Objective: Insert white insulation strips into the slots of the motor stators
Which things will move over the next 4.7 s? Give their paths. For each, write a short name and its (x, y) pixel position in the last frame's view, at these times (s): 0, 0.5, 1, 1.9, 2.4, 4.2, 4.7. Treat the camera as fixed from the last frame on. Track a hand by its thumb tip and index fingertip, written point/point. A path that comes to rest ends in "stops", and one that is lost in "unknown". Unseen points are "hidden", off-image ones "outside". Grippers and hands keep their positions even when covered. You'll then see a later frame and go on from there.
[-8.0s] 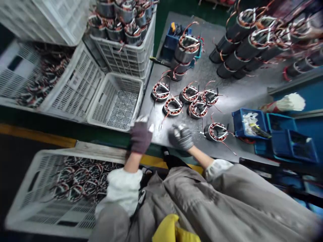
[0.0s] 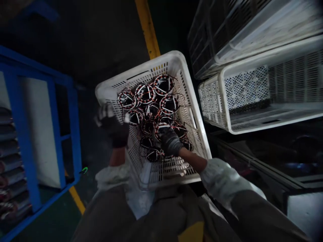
left hand: (130, 116)/(113, 106) (121, 135)/(110, 131) (230, 180)/(225, 159) outside (301, 238)/(283, 205) outside outside

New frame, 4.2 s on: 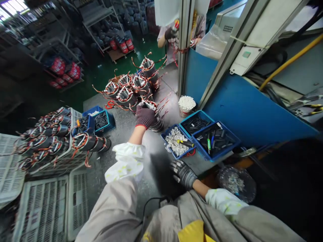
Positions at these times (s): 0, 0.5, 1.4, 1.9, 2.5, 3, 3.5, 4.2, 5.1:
tall stack of stators: (150, 116) (135, 169) (130, 184) (128, 183) (132, 181) (132, 182) (132, 180) stops
black insulating sleeve: hidden hidden hidden hidden (149, 160) (143, 163) (140, 163) (140, 164) (136, 170)
left hand: (155, 118)/(151, 117) (126, 189)/(131, 183) (142, 186)/(135, 180) (122, 184)/(127, 170) (119, 174)/(123, 165) (120, 173)/(123, 165) (121, 173)/(123, 164) (121, 172)/(121, 163) (118, 172)/(118, 164)
right hand: (174, 177)/(168, 169) (173, 175)/(168, 169) (192, 128)/(192, 128) unknown

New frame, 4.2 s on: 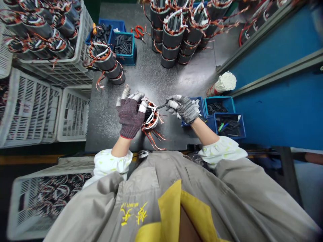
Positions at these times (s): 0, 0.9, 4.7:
black insulating sleeve: (161, 106) (153, 110) (158, 105)
right hand: (164, 101)/(166, 102) (154, 104)/(156, 106) (201, 101)/(211, 102)

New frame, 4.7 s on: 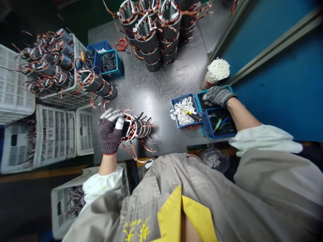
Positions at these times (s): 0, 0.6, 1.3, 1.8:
tall stack of stators: (134, 127) (133, 128) (127, 130) hidden
left hand: (120, 119)/(122, 116) (120, 119)/(121, 116) (129, 122)/(129, 119) unknown
right hand: (192, 98)/(202, 97) (154, 118)/(151, 118) (117, 109)/(119, 113) unknown

